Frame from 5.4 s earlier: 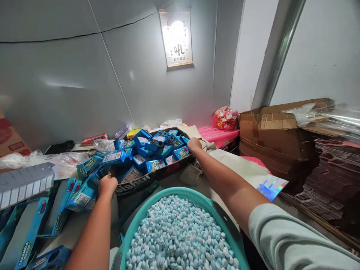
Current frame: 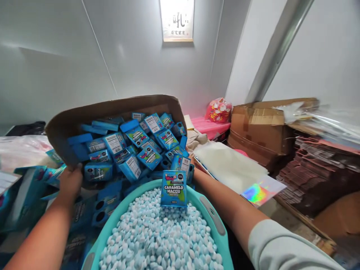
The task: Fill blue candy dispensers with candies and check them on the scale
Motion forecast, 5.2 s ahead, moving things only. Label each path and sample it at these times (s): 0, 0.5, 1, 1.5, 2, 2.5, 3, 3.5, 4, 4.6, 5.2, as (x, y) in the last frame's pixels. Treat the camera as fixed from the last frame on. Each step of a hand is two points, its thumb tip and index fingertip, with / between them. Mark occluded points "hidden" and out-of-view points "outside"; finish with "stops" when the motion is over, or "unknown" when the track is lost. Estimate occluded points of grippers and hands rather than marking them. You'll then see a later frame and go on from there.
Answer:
large cardboard box of blue dispensers: (124, 143) (122, 142) (116, 141) stops
blue candy dispenser: (174, 189) (174, 189) (174, 189) (166, 200) (128, 211) (130, 213) (133, 233) (141, 231) stops
handful of blue and white candies: hidden hidden hidden hidden hidden hidden (170, 240) (144, 208) (142, 209) (144, 207) (148, 203)
left hand: (81, 164)/(81, 166) (92, 196)/(94, 185) unknown

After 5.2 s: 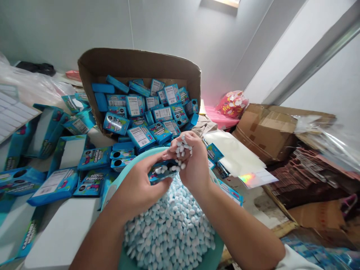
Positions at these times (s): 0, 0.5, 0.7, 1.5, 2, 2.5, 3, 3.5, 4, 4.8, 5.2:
left hand: (171, 176)/(173, 153) (168, 163)/(171, 154) (169, 163)/(163, 162) (172, 166)/(167, 160) (173, 168)/(165, 155) (173, 168)/(164, 156) (174, 170)/(168, 155) (173, 169)/(167, 158) (171, 167)/(164, 155) (175, 171)/(168, 154) (178, 176)/(173, 155)
right hand: (184, 134)/(181, 142) (183, 138)/(177, 145) (182, 138)/(178, 145) (186, 140)/(180, 145) (187, 140)/(176, 143) (189, 139)/(176, 149) (188, 137)/(183, 155) (186, 142)/(162, 145) (183, 153)/(173, 143) (183, 176)/(184, 185) (185, 134)/(183, 146)

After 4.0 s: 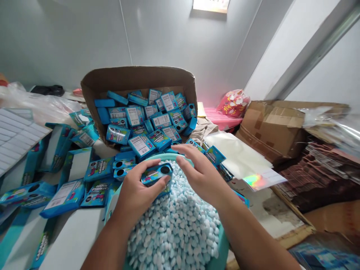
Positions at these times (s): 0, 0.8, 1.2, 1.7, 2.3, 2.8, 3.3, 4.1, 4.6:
handful of blue and white candies: hidden hidden (175, 163) (175, 165) (173, 170) hidden hidden hidden hidden
left hand: (168, 175)/(161, 163) (172, 179)/(165, 162) (175, 183)/(170, 163) (175, 183)/(170, 163) (168, 183)/(168, 160) (170, 179)/(165, 159) (166, 180)/(165, 166) (166, 182)/(166, 165) (172, 183)/(169, 164)
right hand: (176, 161)/(167, 152) (181, 183)/(182, 192) (176, 143)/(175, 154) (179, 144)/(175, 156) (176, 148)/(171, 161) (166, 160)/(156, 159) (174, 160)/(168, 153) (171, 217)/(173, 191) (187, 170)/(186, 179)

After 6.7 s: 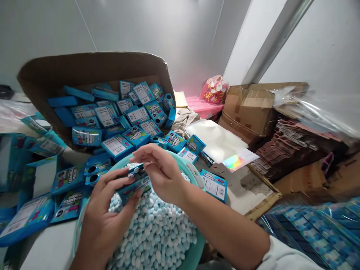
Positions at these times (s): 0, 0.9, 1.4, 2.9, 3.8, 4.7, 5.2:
blue candy dispenser: (134, 184) (135, 184) (111, 189) outside stops
blue candy dispenser: (67, 206) (67, 206) (67, 206) (67, 206) (67, 206) (35, 195) (22, 235)
left hand: (136, 189)/(129, 177) (136, 190)/(141, 179) (108, 202)/(83, 192) outside (47, 197)/(47, 196) (37, 190)/(35, 187) outside
right hand: (147, 163)/(135, 158) (148, 158)/(138, 152) (145, 150)/(140, 149) (128, 190)/(134, 183) (129, 189)/(131, 188) (135, 186)/(132, 187) (131, 190)/(133, 189)

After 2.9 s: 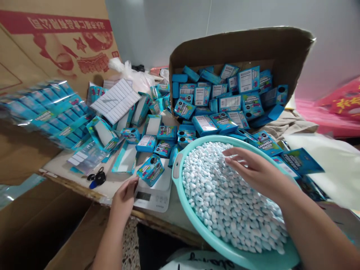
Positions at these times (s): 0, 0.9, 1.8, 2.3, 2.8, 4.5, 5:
blue candy dispenser: (151, 170) (151, 170) (151, 170) (151, 170) (151, 170) hidden (175, 145)
blue candy dispenser: (164, 149) (164, 149) (169, 129) (175, 144) (175, 144) hidden hidden
blue display tray with white interior: (126, 157) (126, 157) (126, 157) (130, 156) hidden hidden (142, 166)
left hand: (135, 180)/(139, 180) (162, 134)/(158, 134) (163, 127)/(157, 125) (128, 151)/(117, 150) unknown
right hand: (225, 157)/(222, 155) (223, 157)/(218, 158) (226, 158)/(219, 157) (223, 159)/(219, 159) (222, 161)/(218, 159) (225, 164)/(219, 161) (226, 164)/(221, 162)

